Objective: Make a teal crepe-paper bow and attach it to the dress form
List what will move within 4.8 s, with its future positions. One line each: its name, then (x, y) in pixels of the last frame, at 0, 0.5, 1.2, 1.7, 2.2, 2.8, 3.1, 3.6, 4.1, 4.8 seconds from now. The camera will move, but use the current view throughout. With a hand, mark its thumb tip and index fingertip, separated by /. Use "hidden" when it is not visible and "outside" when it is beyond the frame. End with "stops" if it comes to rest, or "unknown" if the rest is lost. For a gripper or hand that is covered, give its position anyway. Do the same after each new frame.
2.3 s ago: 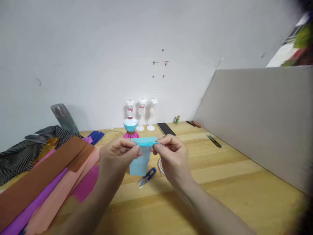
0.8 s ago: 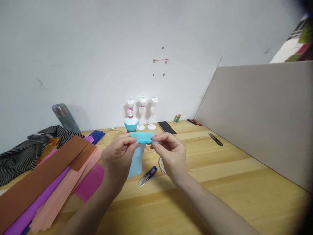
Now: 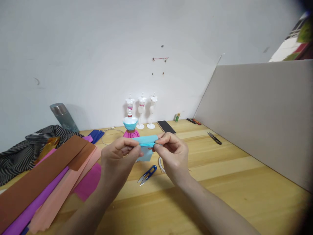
teal crepe-paper strip: (146, 144) (145, 143) (142, 145) (142, 145) (142, 149) (144, 141) (145, 142) (146, 144) (144, 142) (142, 141)
left hand: (139, 147)/(139, 146) (139, 145)/(140, 141) (134, 142)/(140, 137) (136, 139)/(141, 140) (132, 141)/(136, 140) (136, 141)/(135, 139) (137, 142)/(137, 140) (137, 144)/(139, 141) (136, 143)/(138, 139) (132, 141)/(140, 139)
right hand: (154, 145)/(158, 148) (153, 142)/(156, 144) (153, 140)/(147, 136) (154, 138)/(148, 138) (150, 140)/(151, 142) (151, 141)/(154, 143) (153, 144)/(156, 146) (153, 141)/(157, 144) (154, 140)/(156, 142) (153, 138)/(148, 138)

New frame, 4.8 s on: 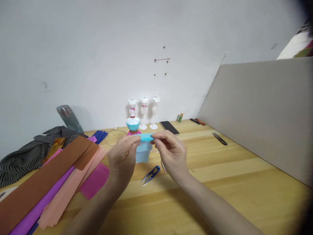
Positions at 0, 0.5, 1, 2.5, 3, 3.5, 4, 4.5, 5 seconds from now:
left hand: (136, 141)/(143, 139) (139, 142)/(140, 141) (140, 144)/(141, 143) (136, 139)/(136, 137) (136, 148)/(141, 132) (143, 146)/(142, 143) (141, 144)/(140, 147) (133, 145)/(133, 134) (138, 144)/(136, 132)
right hand: (156, 138)/(151, 138) (154, 140)/(152, 138) (155, 143)/(155, 142) (153, 140)/(152, 139) (155, 141)/(153, 142) (151, 145)/(149, 148) (152, 145)/(150, 146) (157, 140)/(155, 142) (157, 138)/(158, 138)

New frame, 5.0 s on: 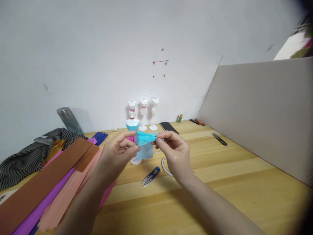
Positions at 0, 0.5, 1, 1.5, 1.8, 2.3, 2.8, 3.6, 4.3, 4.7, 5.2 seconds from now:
teal crepe-paper strip: (146, 140) (144, 142) (146, 144) (146, 143) (146, 143) (146, 147) (146, 149) (146, 142) (148, 142) (147, 143) (146, 144)
left hand: (138, 145)/(136, 134) (146, 152)/(139, 139) (149, 150)/(142, 145) (149, 152)/(143, 146) (145, 148)/(144, 148) (144, 150)/(141, 150) (147, 158)/(141, 157) (146, 152)/(141, 146) (148, 151)/(139, 145) (147, 155)/(143, 144) (148, 158)/(145, 148)
right hand: (157, 139)/(157, 140) (155, 143)/(154, 144) (156, 144)/(154, 144) (156, 143)/(154, 144) (155, 143)/(154, 145) (148, 155)/(147, 144) (148, 157)/(147, 154) (150, 147)/(150, 147) (153, 144)/(152, 144) (152, 147)/(151, 146) (151, 149)/(150, 149)

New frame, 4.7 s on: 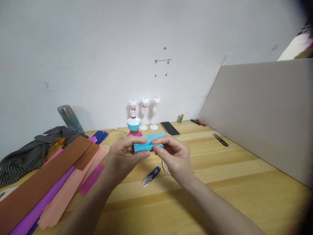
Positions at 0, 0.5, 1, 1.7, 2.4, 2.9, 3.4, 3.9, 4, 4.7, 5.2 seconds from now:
left hand: (148, 154)/(145, 143) (150, 157)/(146, 147) (151, 157)/(147, 148) (148, 148)/(143, 146) (143, 144)/(138, 142) (143, 144)/(139, 143) (143, 145)/(139, 144) (143, 144)/(136, 144) (143, 144)/(137, 143) (137, 141)/(142, 137) (135, 141)/(138, 142)
right hand: (154, 146)/(152, 146) (153, 148)/(152, 148) (154, 147)/(153, 147) (154, 146)/(153, 145) (153, 143)/(155, 142) (153, 143)/(158, 142) (155, 142)/(159, 143) (156, 142)/(161, 144) (155, 142)/(162, 143) (155, 140)/(151, 136) (156, 139)/(152, 140)

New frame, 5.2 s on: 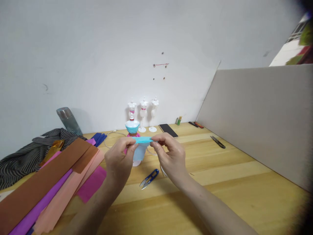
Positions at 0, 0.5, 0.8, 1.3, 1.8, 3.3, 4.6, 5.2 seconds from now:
teal crepe-paper strip: (142, 143) (144, 140) (145, 142) (145, 143) (146, 143) (144, 141) (146, 141) (143, 135)
left hand: (134, 143)/(136, 144) (140, 145)/(136, 145) (141, 147)/(137, 148) (142, 146)/(137, 148) (139, 145)/(137, 144) (136, 143)/(137, 142) (138, 147)/(140, 146) (135, 143)/(140, 139)
right hand: (154, 141)/(150, 142) (153, 143)/(156, 144) (153, 144)/(156, 147) (153, 144)/(157, 146) (154, 144)/(156, 145) (152, 142)/(151, 143) (156, 144)/(158, 149) (154, 142)/(148, 138)

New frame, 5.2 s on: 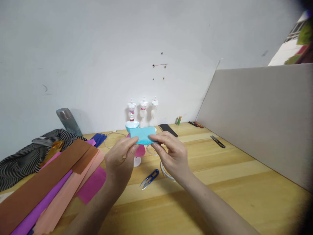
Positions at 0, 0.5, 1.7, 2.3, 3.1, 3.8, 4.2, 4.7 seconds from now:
teal crepe-paper strip: (143, 136) (144, 138) (144, 142) (147, 142) (155, 149) (148, 145) (145, 141) (146, 140)
left hand: (135, 143)/(140, 140) (134, 143)/(142, 142) (135, 144)/(140, 143) (135, 144)/(141, 143) (142, 149)/(147, 151) (137, 146)/(143, 150) (134, 143)/(139, 144) (137, 144)/(137, 141)
right hand: (154, 142)/(148, 138) (155, 141)/(148, 142) (155, 143)/(154, 145) (152, 146)/(152, 136) (146, 152)/(152, 152) (147, 151)/(155, 151) (150, 146)/(154, 146) (152, 145)/(156, 146)

